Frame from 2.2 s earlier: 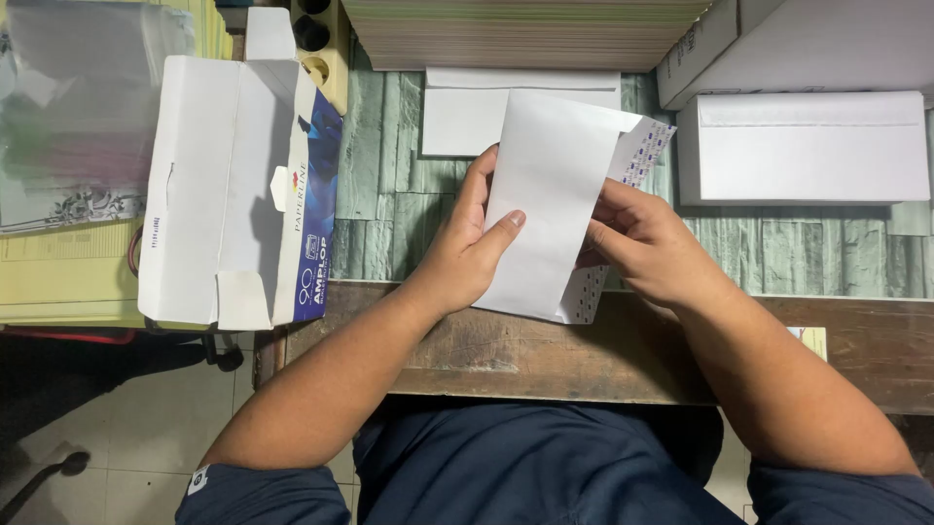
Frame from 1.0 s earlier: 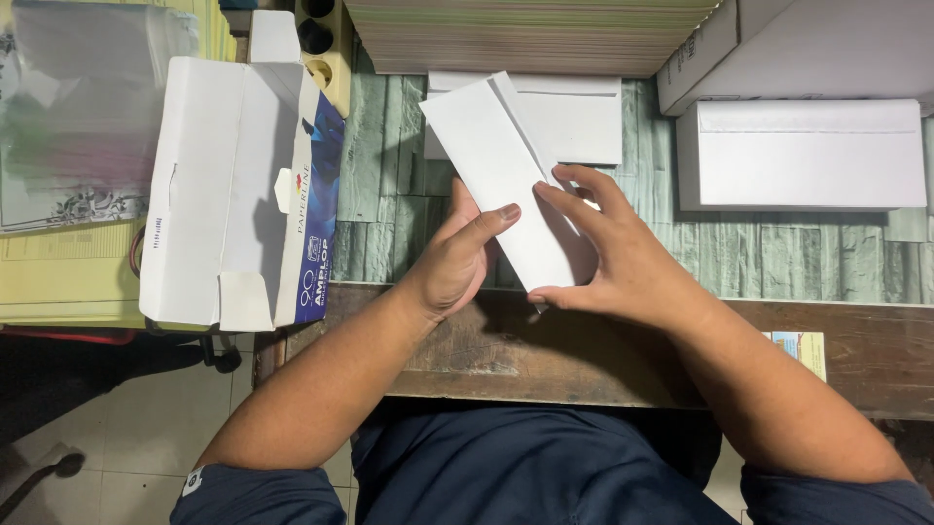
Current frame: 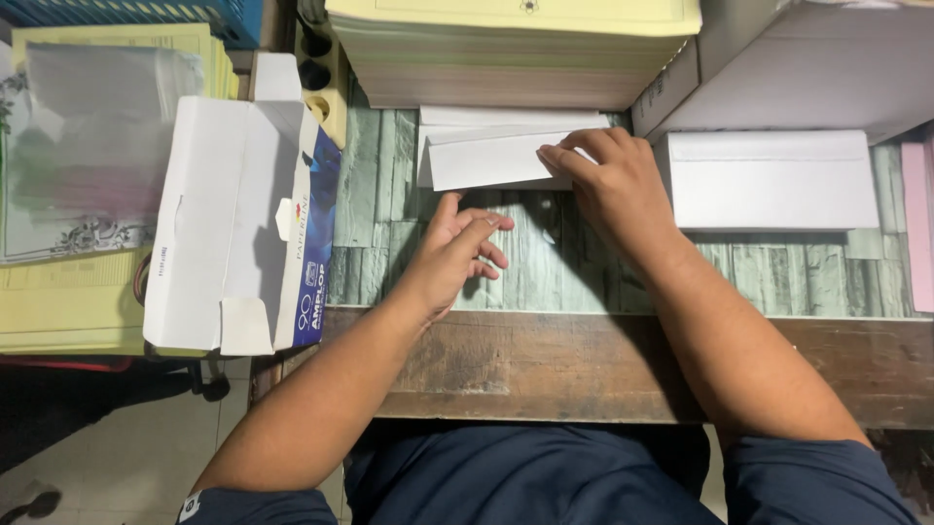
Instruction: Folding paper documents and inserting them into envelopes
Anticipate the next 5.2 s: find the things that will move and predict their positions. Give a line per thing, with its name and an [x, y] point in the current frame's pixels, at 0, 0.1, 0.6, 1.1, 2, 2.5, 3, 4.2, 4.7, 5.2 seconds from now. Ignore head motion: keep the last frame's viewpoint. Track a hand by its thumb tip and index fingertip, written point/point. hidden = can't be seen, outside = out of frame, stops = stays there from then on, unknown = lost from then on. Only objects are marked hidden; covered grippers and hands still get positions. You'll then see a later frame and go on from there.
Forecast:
white envelope: [514, 157] [515, 149] [507, 130] [505, 151] stops
left hand: [494, 220]/[477, 192] [494, 221]/[495, 197] [499, 229]/[510, 215] [506, 235]/[515, 219] unknown
right hand: [562, 166]/[547, 158] [572, 152]/[549, 143] [591, 144]/[569, 112] [528, 193]/[527, 151] [534, 195]/[536, 147] [529, 195]/[532, 150] [534, 200]/[533, 155] [539, 201]/[538, 159] [562, 249]/[551, 230] [730, 184]/[713, 175]

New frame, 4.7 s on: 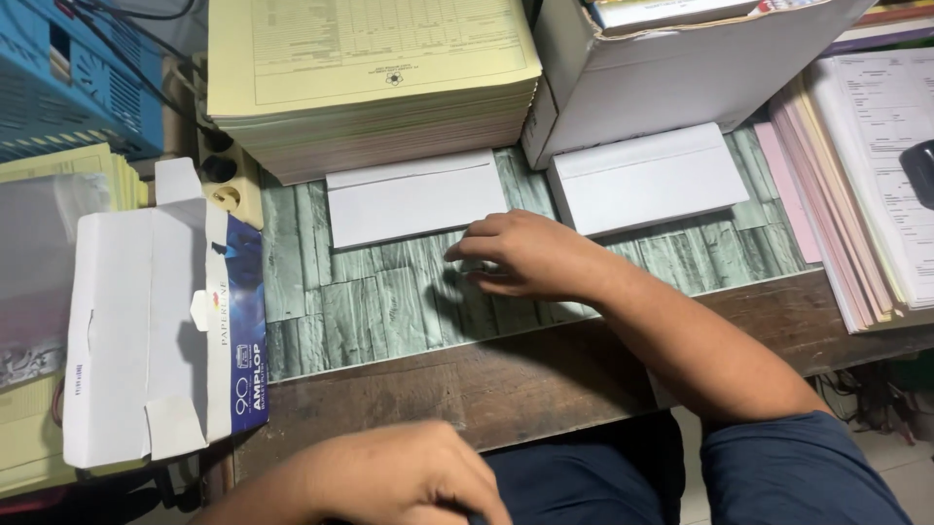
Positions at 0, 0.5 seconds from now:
left hand: outside [394, 292]/[365, 321]
right hand: [472, 278]/[459, 263] [600, 190]/[584, 185]

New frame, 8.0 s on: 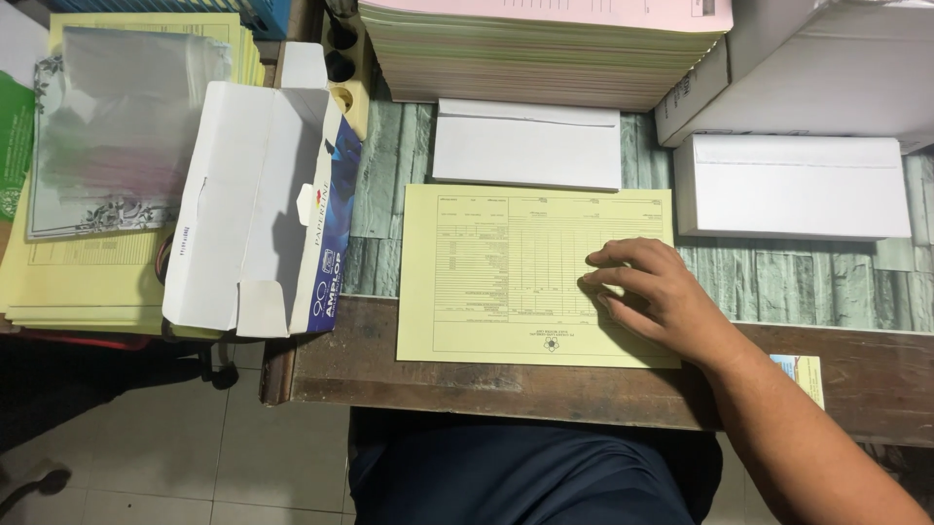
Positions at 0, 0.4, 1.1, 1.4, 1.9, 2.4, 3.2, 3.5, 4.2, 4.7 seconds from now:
yellow printed form sheet: [537, 276] [540, 281] [549, 331] [570, 379] [559, 317] [551, 294] stops
left hand: outside/[509, 518] [501, 373]/[502, 337] [467, 429]/[482, 392] [432, 400]/[447, 384] [454, 249]/[438, 194] [536, 338]/[529, 274] [530, 332]/[541, 261] [530, 331]/[543, 256] [558, 339]/[565, 246] [552, 342]/[558, 246]
right hand: [598, 298]/[586, 285] [637, 314]/[621, 282] [707, 340]/[667, 313] [711, 349]/[663, 321] [668, 310]/[695, 239] [686, 268]/[685, 260] [590, 330]/[580, 270] [589, 336]/[576, 272] [580, 342]/[592, 233] [587, 351]/[598, 239]

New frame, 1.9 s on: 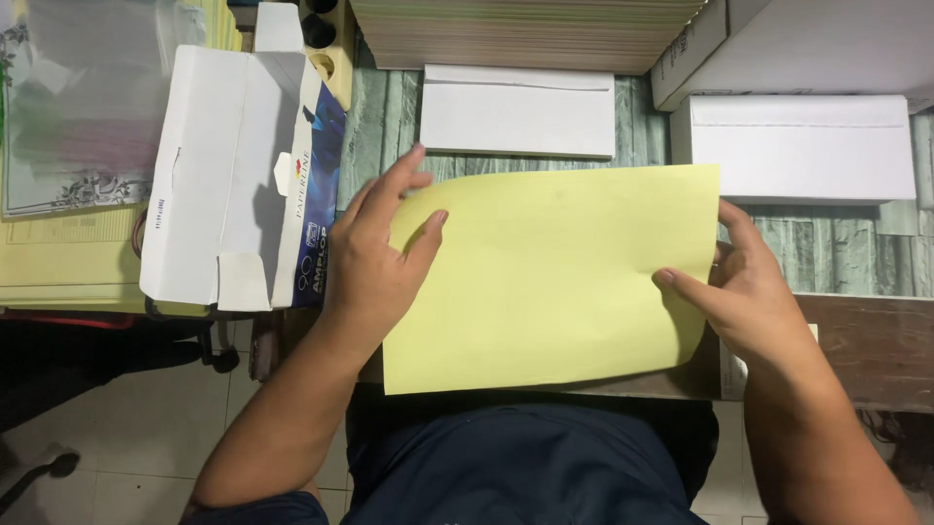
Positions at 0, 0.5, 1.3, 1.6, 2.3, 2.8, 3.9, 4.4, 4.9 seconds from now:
yellow printed form sheet: [547, 279] [541, 259] [535, 261] stops
left hand: [439, 214]/[419, 153] [529, 307]/[521, 242] [522, 300]/[532, 228] [522, 299]/[535, 223] [550, 306]/[557, 211] [544, 310]/[550, 212] [550, 329]/[548, 204] [547, 336]/[548, 203] [540, 338]/[545, 201]
right hand: [663, 274]/[691, 201] [681, 230]/[681, 223] [583, 296]/[572, 234] [583, 303]/[569, 239] [574, 310]/[584, 197] [581, 319]/[592, 203] stops

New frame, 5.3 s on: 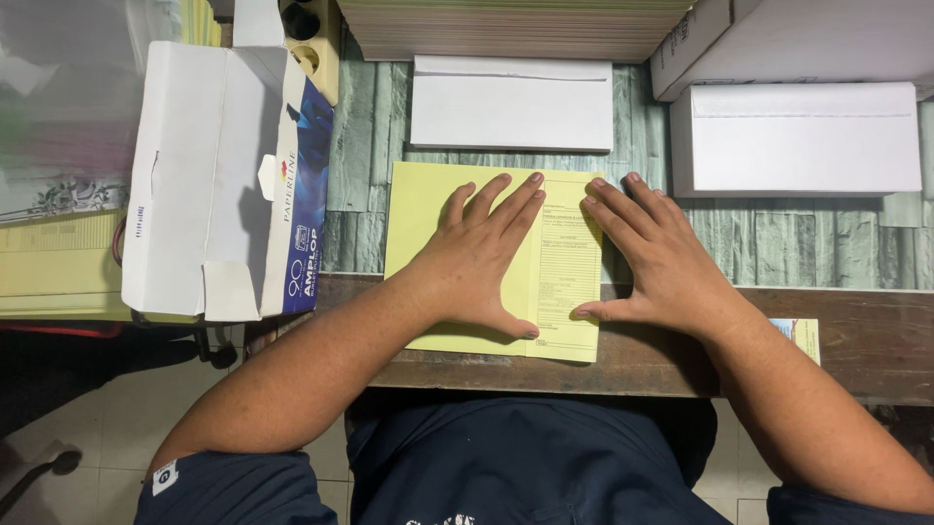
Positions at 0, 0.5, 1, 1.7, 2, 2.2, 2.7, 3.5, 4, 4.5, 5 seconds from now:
yellow printed form sheet: [528, 261] [528, 261] [528, 262] [527, 263] [529, 264] [529, 263] [528, 261] [530, 265] [541, 242] [595, 199] [557, 265]
left hand: [536, 339]/[540, 197] [536, 339]/[540, 197] [535, 340]/[538, 196] [535, 341]/[540, 194] [536, 340]/[541, 194] [535, 343]/[536, 200] [535, 341]/[536, 198] [541, 340]/[540, 191] [528, 238]/[474, 94] [236, 163]/[330, 59] [529, 285]/[528, 246]
right hand: [575, 318]/[582, 200] [580, 358]/[576, 219] [579, 317]/[588, 205] [644, 418]/[597, 344] [635, 393]/[587, 335] [615, 319]/[593, 245] [597, 272]/[593, 197] [582, 283]/[604, 228] [624, 262]/[673, 165] [663, 273]/[676, 265] [617, 265]/[632, 278]

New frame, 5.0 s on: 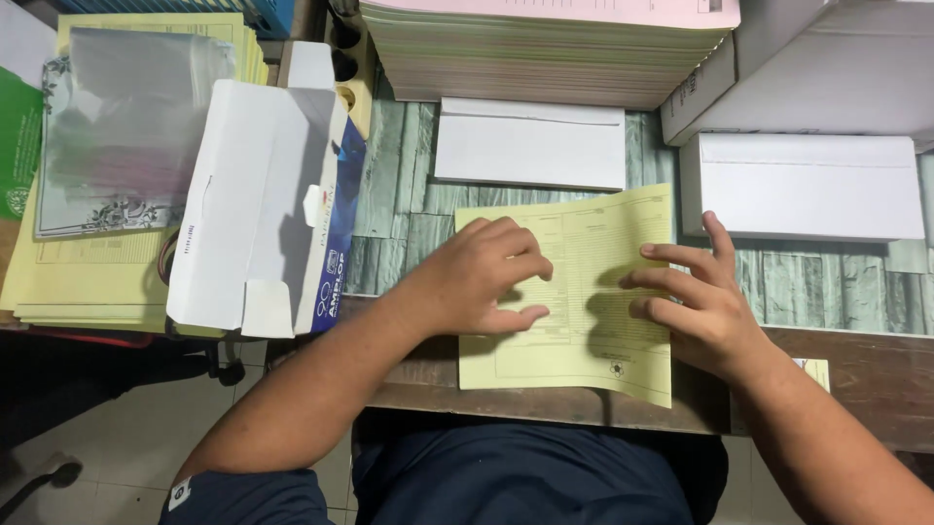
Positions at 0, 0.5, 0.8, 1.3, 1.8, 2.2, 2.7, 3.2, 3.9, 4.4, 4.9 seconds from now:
yellow printed form sheet: [569, 296] [561, 288] [544, 288] [542, 282] [537, 283] stops
left hand: [542, 315]/[542, 278] [543, 318]/[557, 264] [516, 264]/[530, 237] [548, 317]/[549, 226] [542, 325]/[544, 238] [541, 333]/[545, 237] [542, 335]/[547, 229] stops
right hand: [627, 299]/[641, 312] [615, 287]/[612, 280] [582, 311]/[570, 281] [573, 326]/[586, 237] [576, 337]/[586, 242] [579, 343]/[583, 242] [579, 345]/[583, 242] [580, 344]/[582, 240] [574, 323]/[598, 223] [613, 450]/[581, 351] [594, 301]/[611, 227]

